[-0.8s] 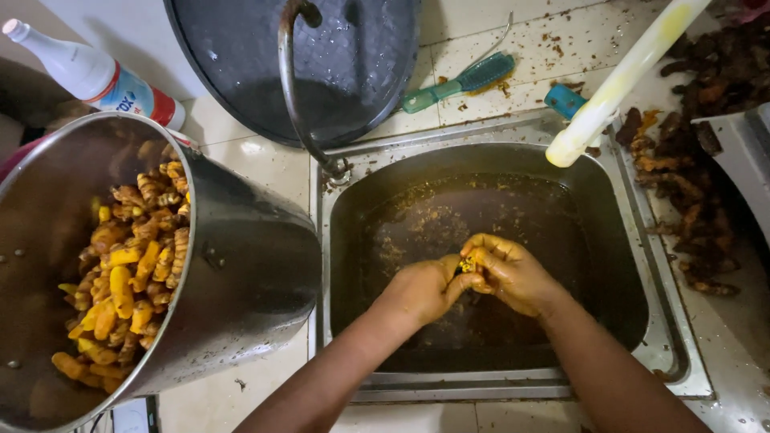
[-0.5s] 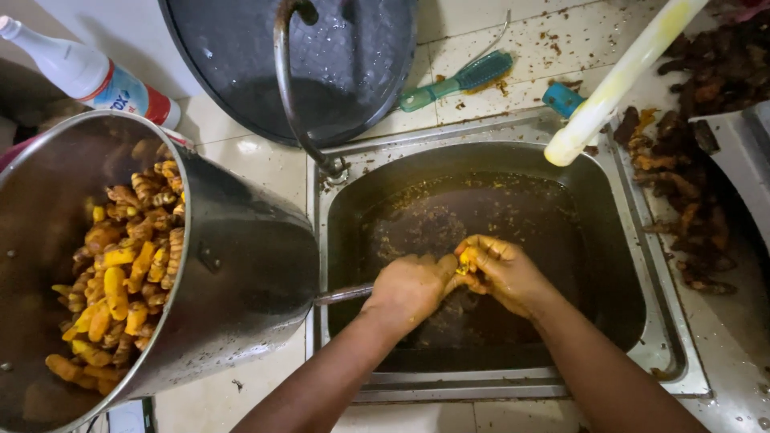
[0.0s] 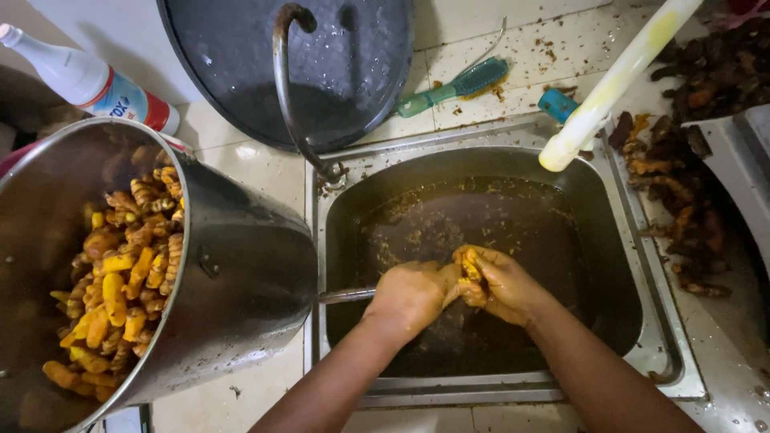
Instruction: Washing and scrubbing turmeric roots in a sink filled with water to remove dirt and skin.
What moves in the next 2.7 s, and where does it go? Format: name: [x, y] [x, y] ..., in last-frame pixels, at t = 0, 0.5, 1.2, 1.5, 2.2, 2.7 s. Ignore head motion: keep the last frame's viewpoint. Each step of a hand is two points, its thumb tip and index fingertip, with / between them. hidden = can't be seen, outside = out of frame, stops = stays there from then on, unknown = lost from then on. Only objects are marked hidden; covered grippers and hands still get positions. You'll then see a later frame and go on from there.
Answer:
yellow turmeric root: [470, 269] [467, 269] [465, 273] [464, 269] [487, 246] [475, 243]
metal-handled knife: [354, 295] [353, 301] [351, 299] [354, 290] [385, 259] [403, 243]
left hand: [467, 286]/[448, 280] [468, 286]/[443, 273] [469, 294]/[449, 273] [467, 290]/[446, 275] [432, 260]/[419, 256] [409, 250]/[402, 233]
right hand: [468, 252]/[457, 263] [470, 252]/[461, 256] [463, 255]/[456, 265] [464, 256]/[457, 266] [492, 239]/[482, 234] [482, 255]/[474, 251]

